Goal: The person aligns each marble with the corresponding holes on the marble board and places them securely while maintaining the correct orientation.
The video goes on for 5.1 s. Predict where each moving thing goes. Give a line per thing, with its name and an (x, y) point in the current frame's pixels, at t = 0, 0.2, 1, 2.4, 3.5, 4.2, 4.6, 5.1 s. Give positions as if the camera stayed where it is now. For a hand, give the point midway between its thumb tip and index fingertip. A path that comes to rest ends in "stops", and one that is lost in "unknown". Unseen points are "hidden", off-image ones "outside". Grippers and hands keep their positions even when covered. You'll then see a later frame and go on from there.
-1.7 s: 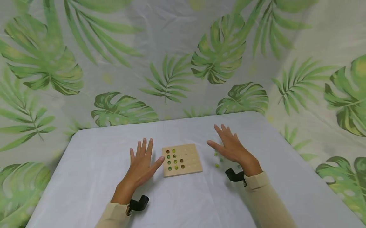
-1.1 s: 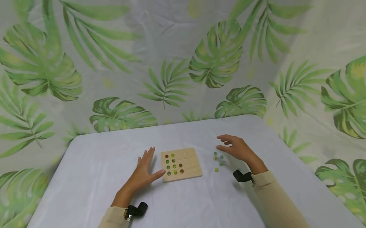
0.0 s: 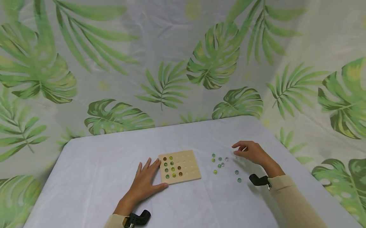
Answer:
clear glass marble: (237, 156) (237, 156) (237, 157) (237, 158) (226, 150) (210, 144) (200, 144) (189, 147)
right hand: (235, 149) (236, 151) (240, 157) (239, 158) (228, 150) (212, 144) (202, 144) (191, 146)

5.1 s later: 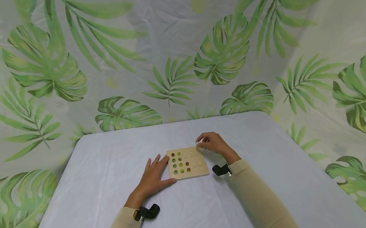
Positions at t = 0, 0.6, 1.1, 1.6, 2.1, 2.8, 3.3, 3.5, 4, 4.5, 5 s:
clear glass marble: (197, 144) (188, 149) (184, 152) stops
right hand: (199, 143) (191, 147) (186, 151) (187, 151) (187, 151) (187, 151) (190, 147) (193, 146) (208, 144) (220, 147) (228, 148)

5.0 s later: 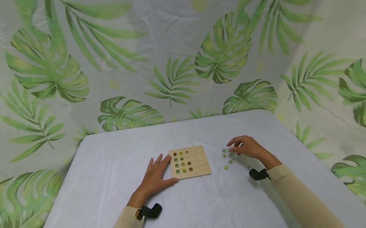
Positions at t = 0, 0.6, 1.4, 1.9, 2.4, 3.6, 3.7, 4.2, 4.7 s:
clear glass marble: (237, 155) (237, 155) (237, 154) (238, 154) (238, 155) (237, 154) (236, 154) (229, 150) (221, 148)
right hand: (230, 148) (237, 150) (239, 154) (239, 154) (240, 154) (239, 154) (238, 154) (230, 150) (222, 148)

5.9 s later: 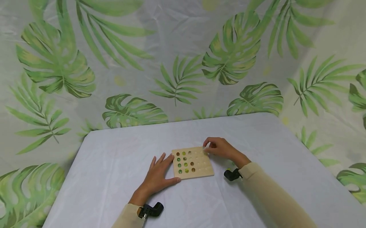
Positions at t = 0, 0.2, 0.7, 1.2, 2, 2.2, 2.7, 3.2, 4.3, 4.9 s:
clear glass marble: (204, 148) (201, 148) (196, 148) (195, 150) stops
right hand: (206, 148) (203, 148) (198, 148) (197, 150) (198, 151) (198, 151) (198, 150) (208, 145) (229, 153) (237, 158)

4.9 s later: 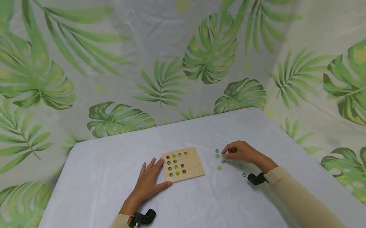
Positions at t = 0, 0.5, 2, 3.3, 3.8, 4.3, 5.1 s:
clear glass marble: (226, 160) (226, 160) (226, 158) (211, 150) (199, 149) (192, 150) (190, 150)
right hand: (225, 155) (228, 158) (228, 159) (214, 151) (201, 149) (195, 149) (192, 150)

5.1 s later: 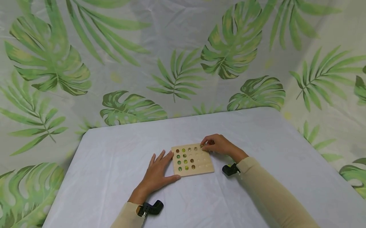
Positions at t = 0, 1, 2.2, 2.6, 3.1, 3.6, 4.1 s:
right hand: (203, 147) (204, 147) (204, 147) (209, 146) (221, 145) (229, 147) (234, 149)

